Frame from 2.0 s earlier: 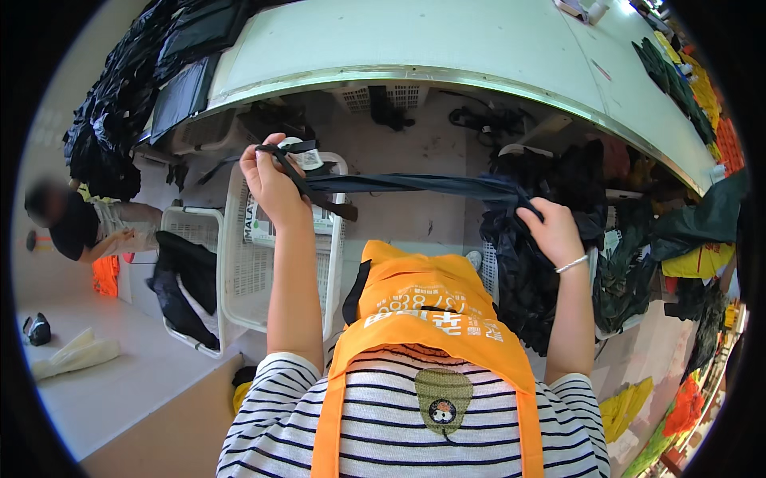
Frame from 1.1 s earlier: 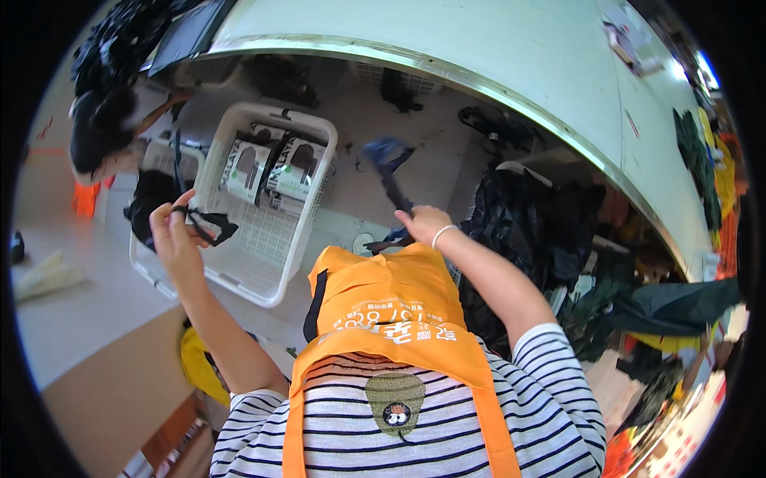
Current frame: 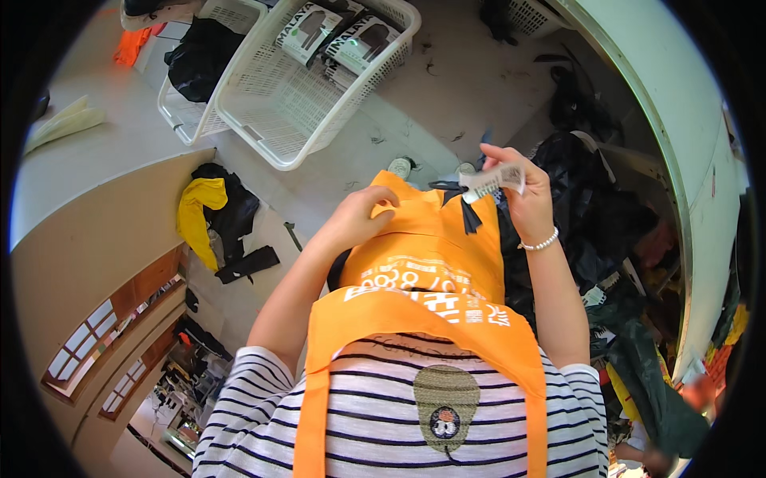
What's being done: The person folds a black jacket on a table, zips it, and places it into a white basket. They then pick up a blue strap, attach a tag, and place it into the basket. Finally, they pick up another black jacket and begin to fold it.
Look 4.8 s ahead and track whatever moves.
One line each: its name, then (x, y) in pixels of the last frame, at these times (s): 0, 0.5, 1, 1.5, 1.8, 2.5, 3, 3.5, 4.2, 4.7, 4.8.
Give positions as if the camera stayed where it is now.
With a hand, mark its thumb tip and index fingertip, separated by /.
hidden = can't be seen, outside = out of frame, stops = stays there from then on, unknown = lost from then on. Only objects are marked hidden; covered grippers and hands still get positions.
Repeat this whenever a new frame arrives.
black tie strip with white tag: (479, 188) (410, 207) (322, 269) (340, 204) (320, 224) (340, 210) hidden hidden hidden hidden hidden
left hand: (392, 218)/(393, 208) (379, 230)/(382, 226) (336, 229)/(350, 224) (326, 222)/(345, 221) (326, 228)/(329, 215) (358, 181)/(361, 179) (380, 199)/(384, 195) (370, 199)/(373, 195) (416, 199)/(419, 181) (481, 214)/(474, 200) (497, 211)/(489, 197)
right hand: (498, 170)/(485, 152) (441, 215)/(417, 175) (342, 288)/(305, 264) (344, 201)/(341, 173) (326, 241)/(320, 212) (356, 210)/(360, 210) (344, 219)/(358, 215) (348, 225)/(369, 207) (538, 228)/(547, 229) (670, 241)/(665, 228) (712, 281)/(711, 258)

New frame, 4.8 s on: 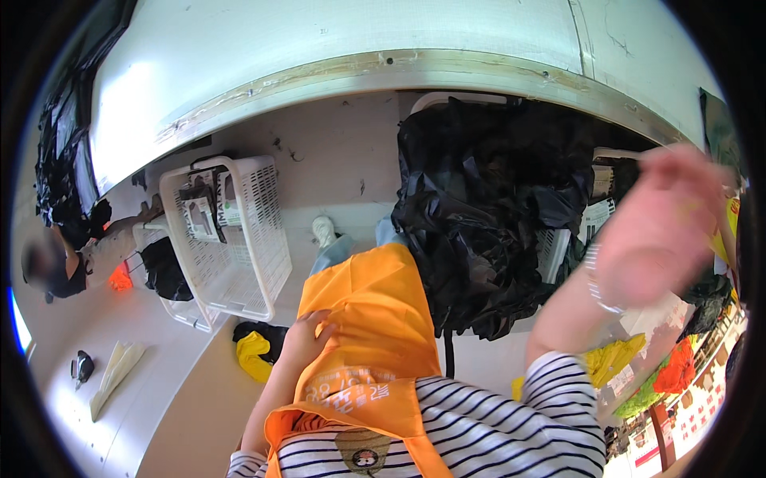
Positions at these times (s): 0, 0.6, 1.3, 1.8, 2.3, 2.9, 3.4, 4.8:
black jacket: hidden hidden (495, 173) (584, 279) (322, 377) (143, 265) (142, 300) (122, 366)
left hand: (333, 327)/(327, 315) (289, 283)/(286, 264) (290, 289)/(288, 280) (306, 254)/(308, 241) (163, 352)/(224, 307) (166, 422)/(156, 415) (88, 263)/(83, 256) (67, 374)/(68, 369)

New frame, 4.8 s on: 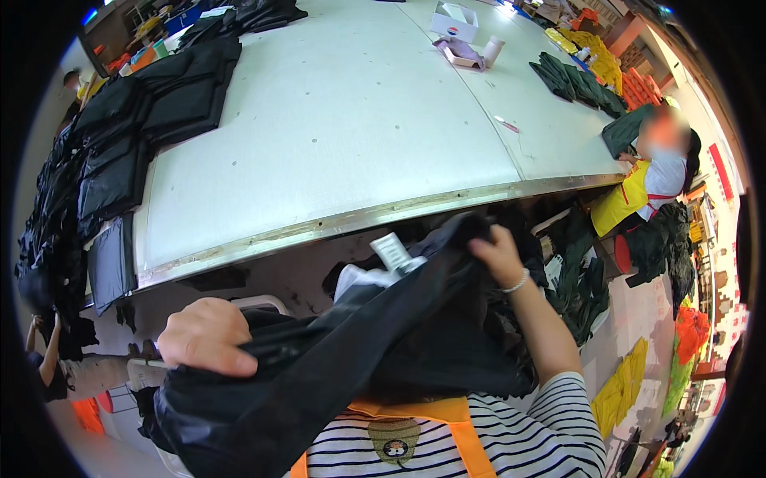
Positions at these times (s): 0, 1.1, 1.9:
black jacket: (371, 341) (422, 272) (561, 349)
left hand: (248, 343)/(258, 334) (244, 243)/(242, 230) (341, 276)/(345, 264)
right hand: (480, 249)/(481, 245) (580, 208)/(590, 206) (672, 416)/(680, 409)

